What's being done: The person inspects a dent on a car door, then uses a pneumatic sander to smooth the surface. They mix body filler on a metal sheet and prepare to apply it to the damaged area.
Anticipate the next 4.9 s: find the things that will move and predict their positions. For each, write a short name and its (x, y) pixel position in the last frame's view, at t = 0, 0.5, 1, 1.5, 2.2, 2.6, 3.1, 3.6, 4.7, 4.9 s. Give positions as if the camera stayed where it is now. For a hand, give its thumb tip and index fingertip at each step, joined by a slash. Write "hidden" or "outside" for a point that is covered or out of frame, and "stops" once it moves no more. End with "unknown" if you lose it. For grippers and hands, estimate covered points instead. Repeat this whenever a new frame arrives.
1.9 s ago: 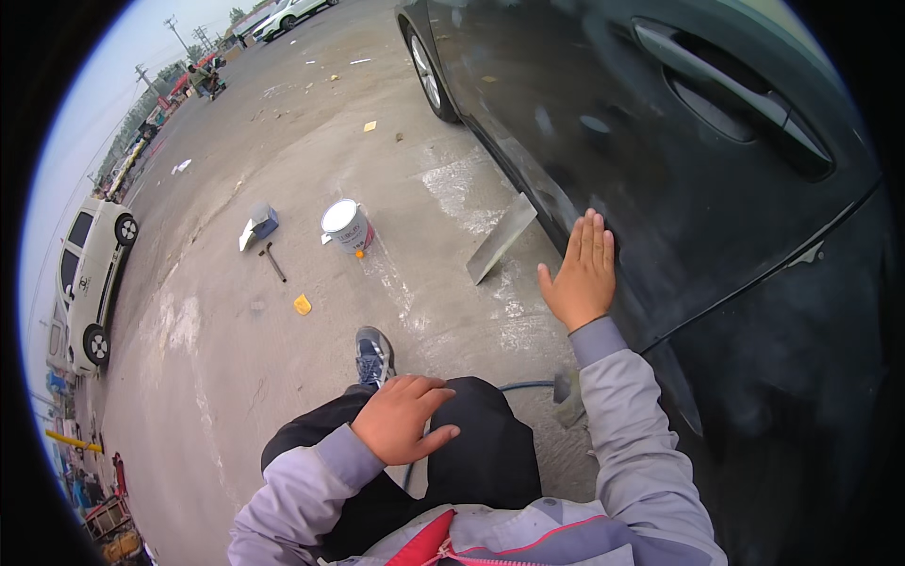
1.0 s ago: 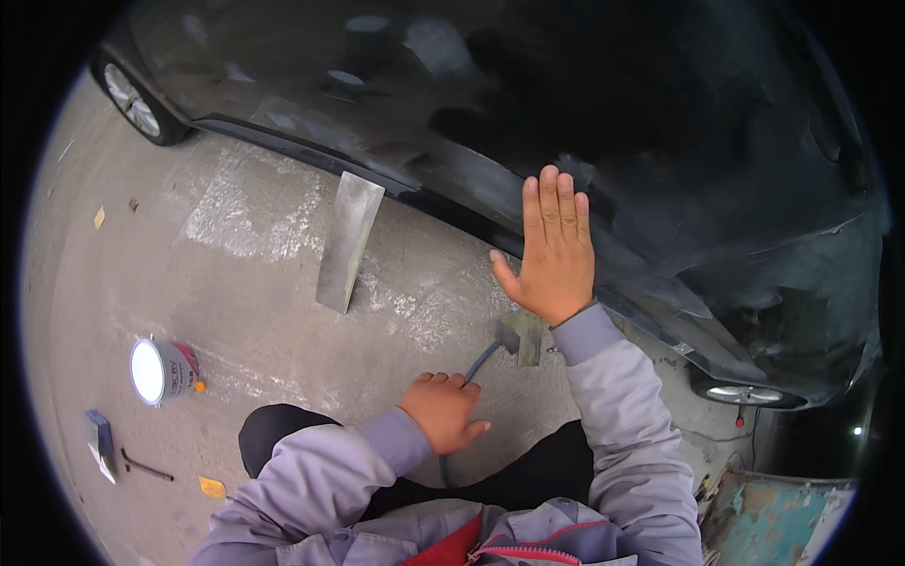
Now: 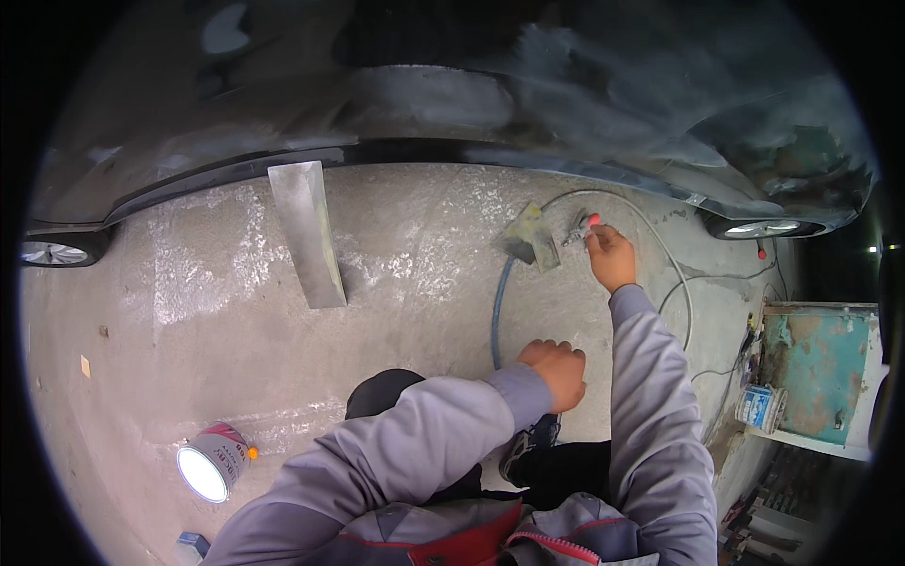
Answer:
filler-stained metal scrapers: (530, 238) (530, 238) (530, 238) (527, 237) (525, 237) (521, 238) (524, 240) (484, 323) (410, 376) (413, 375)
left hand: (579, 387)/(569, 367) (462, 362)/(452, 362) (494, 437)/(470, 450) (479, 435)/(453, 431) (465, 448)/(439, 433) (459, 452)/(432, 437) (457, 451)/(432, 433) (467, 379)/(464, 368) (418, 382)/(416, 370) (420, 384)/(418, 370)
right hand: (590, 233)/(589, 231) (546, 228)/(550, 226) (534, 224)/(547, 207) (537, 233)/(551, 216) (528, 234)/(538, 225) (525, 231)/(538, 222) (532, 229)/(532, 229) (492, 273)/(475, 277) (451, 283)/(442, 324) (436, 307)/(412, 323)

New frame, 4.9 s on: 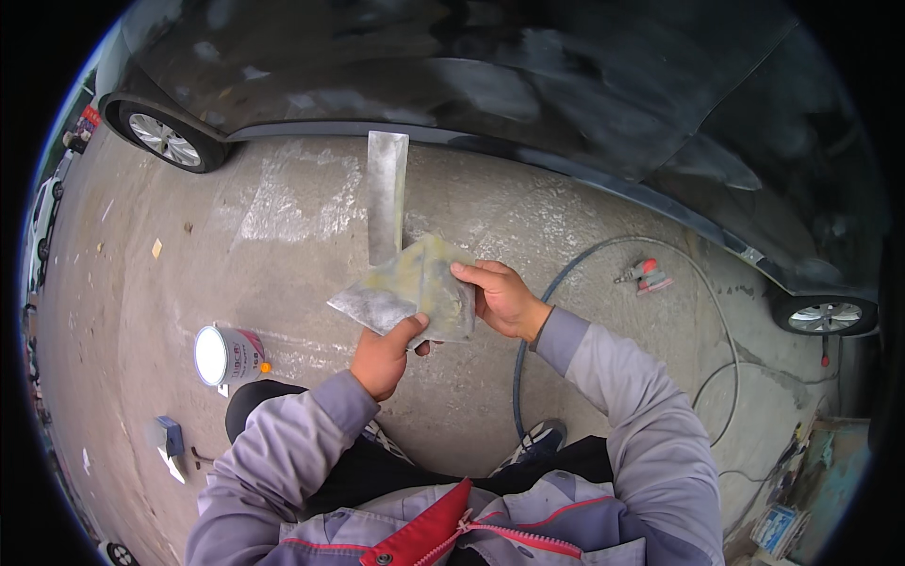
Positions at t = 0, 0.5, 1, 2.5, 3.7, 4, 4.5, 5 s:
filler-stained metal scrapers: (413, 291) (419, 282) (487, 266) (555, 293) (513, 285) (305, 318) (218, 349) (218, 349)
left hand: (420, 315)/(425, 308) (421, 323)/(433, 309) (438, 355)/(457, 350) (440, 357)/(437, 366) (468, 359)/(464, 356) (430, 320)/(430, 316) (363, 263)/(366, 267) (504, 308)/(503, 320)
right hand: (459, 258)/(438, 274) (464, 255)/(441, 264) (519, 250)/(507, 257) (648, 280)/(647, 296) (547, 270)/(540, 267) (333, 297)/(330, 296) (337, 328)/(345, 333) (552, 371)/(563, 379)

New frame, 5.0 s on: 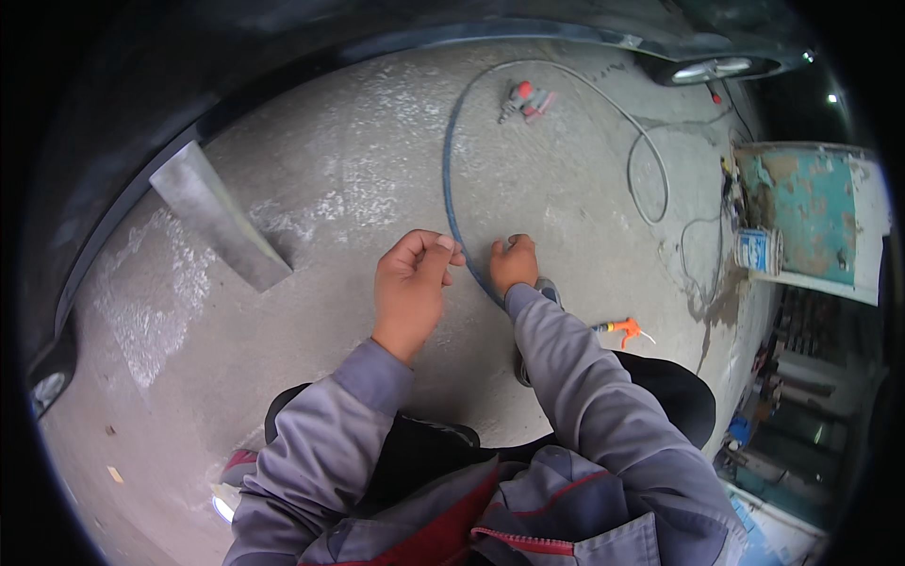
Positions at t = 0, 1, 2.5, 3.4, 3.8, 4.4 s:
orange air blow gun: (625, 330) (627, 333) (674, 179) (568, 424) (480, 396) (436, 475)
blue-gray air hose: (447, 163) (447, 163) (441, 214) (436, 282) (439, 295) (474, 343)
left hand: (446, 239)/(453, 251) (545, 296)/(535, 295) (529, 335)/(489, 341) (204, 224)/(209, 203) (225, 221)/(233, 223) (306, 198)/(300, 213)
right hand: (498, 243)/(510, 242) (594, 315)/(589, 318) (560, 147)/(558, 131) (483, 274)/(467, 241) (468, 279)/(449, 247) (445, 302)/(438, 283)

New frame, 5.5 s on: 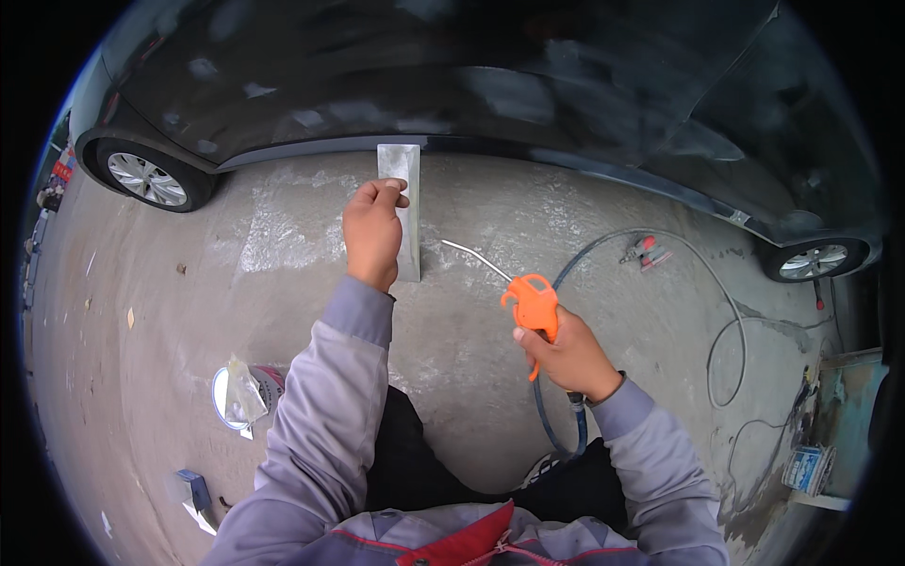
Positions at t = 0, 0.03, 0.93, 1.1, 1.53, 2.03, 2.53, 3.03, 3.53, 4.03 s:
orange air blow gun: (534, 307) (536, 305) (637, 263) (639, 265) (634, 294) (636, 338) (600, 377) stops
red and gray pneumatic sander: (646, 252) (646, 252) (646, 252) (646, 252) (646, 252) (646, 252) (647, 246) (646, 263) (634, 337) (607, 331)
blue-gray air hose: (570, 266) (570, 267) (558, 306) (558, 306) (570, 291) (592, 277) (576, 274) (575, 280) (575, 279) (547, 287)
left hand: (398, 183)/(408, 185) (396, 182)/(405, 185) (576, 335)/(577, 377) (576, 337)/(563, 383) (574, 343)/(546, 363) (557, 338)/(528, 383) (507, 414)/(486, 417) (525, 427)/(501, 427) (584, 357)/(538, 388) (547, 343)/(508, 378)
right hand: (519, 333)/(524, 328) (520, 330)/(526, 326) (628, 267)/(609, 267) (658, 264)/(616, 261) (669, 279)/(618, 278) (657, 316)/(629, 338) (637, 251)/(667, 244) (640, 277)/(662, 267) (633, 357)/(656, 315) (596, 362)/(648, 306)

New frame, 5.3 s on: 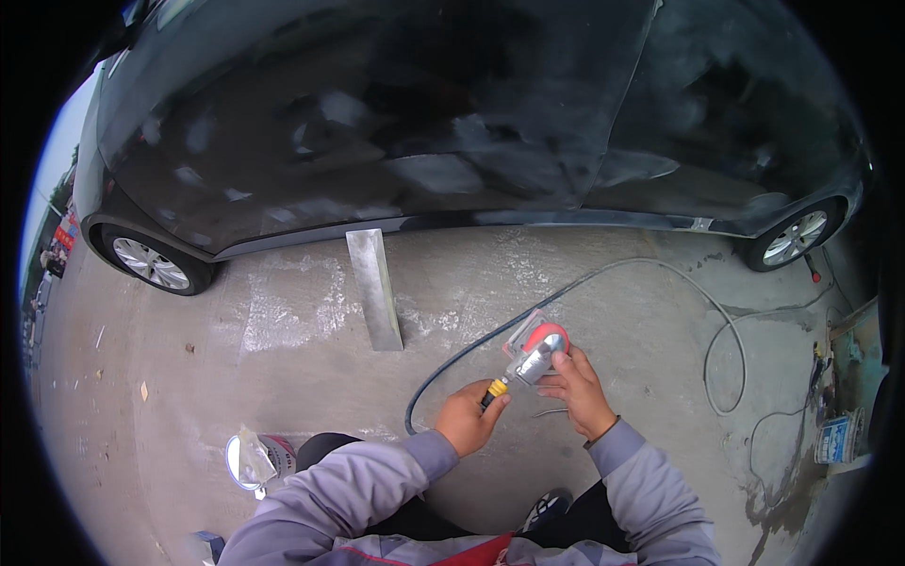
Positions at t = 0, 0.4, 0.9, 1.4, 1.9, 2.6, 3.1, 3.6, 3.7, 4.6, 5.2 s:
red and gray pneumatic sander: (536, 348) (569, 326) (568, 280) (532, 264) (532, 246) (474, 233) (518, 235) (496, 219) (512, 223) (491, 233) (486, 234)
blue-gray air hose: (488, 337) (512, 310) (499, 337) (457, 286) (469, 267) (659, 258) (452, 249) (457, 264) (464, 252) (449, 251) (445, 252)
dark car front door: (375, 110) (375, 110) (399, 80) (412, 89) (407, 104) (408, 111) stops
left hand: (509, 400)/(500, 387) (509, 343)/(498, 304) outside outside outside outside outside outside outside outside outside
right hand: (551, 357)/(552, 350) (561, 327)/(578, 318) (563, 284)/(580, 277) (538, 268)/(543, 272) (516, 252)/(553, 252) (453, 245)/(498, 243) (501, 238)/(534, 247) (473, 230)/(524, 229) (491, 230)/(537, 233) (465, 246)/(515, 241) (460, 249)/(512, 236)

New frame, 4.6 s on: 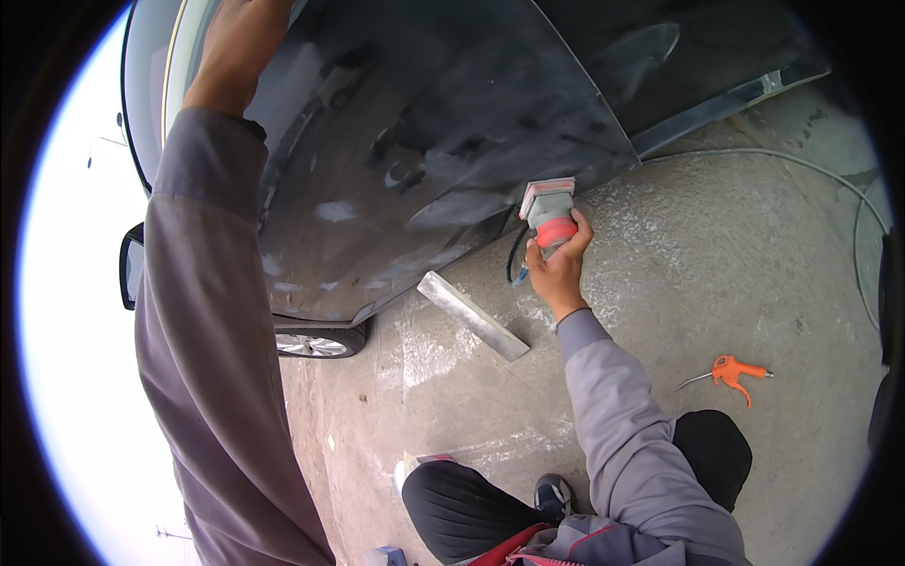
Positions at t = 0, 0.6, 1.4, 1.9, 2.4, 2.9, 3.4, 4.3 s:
red and gray pneumatic sander: (552, 212) (544, 217) (576, 203) (571, 212) (577, 216) (575, 218) (588, 215) (555, 225)
blue-gray air hose: (513, 252) (507, 255) (497, 251) (507, 253) (478, 261) (488, 254) stops
right hand: (530, 238)/(574, 211) (525, 244)/(563, 209) (552, 224)/(609, 192) (554, 237)/(614, 211) (557, 236)/(585, 225) (552, 239)/(580, 224) (561, 231)/(588, 223) (556, 228)/(556, 229)

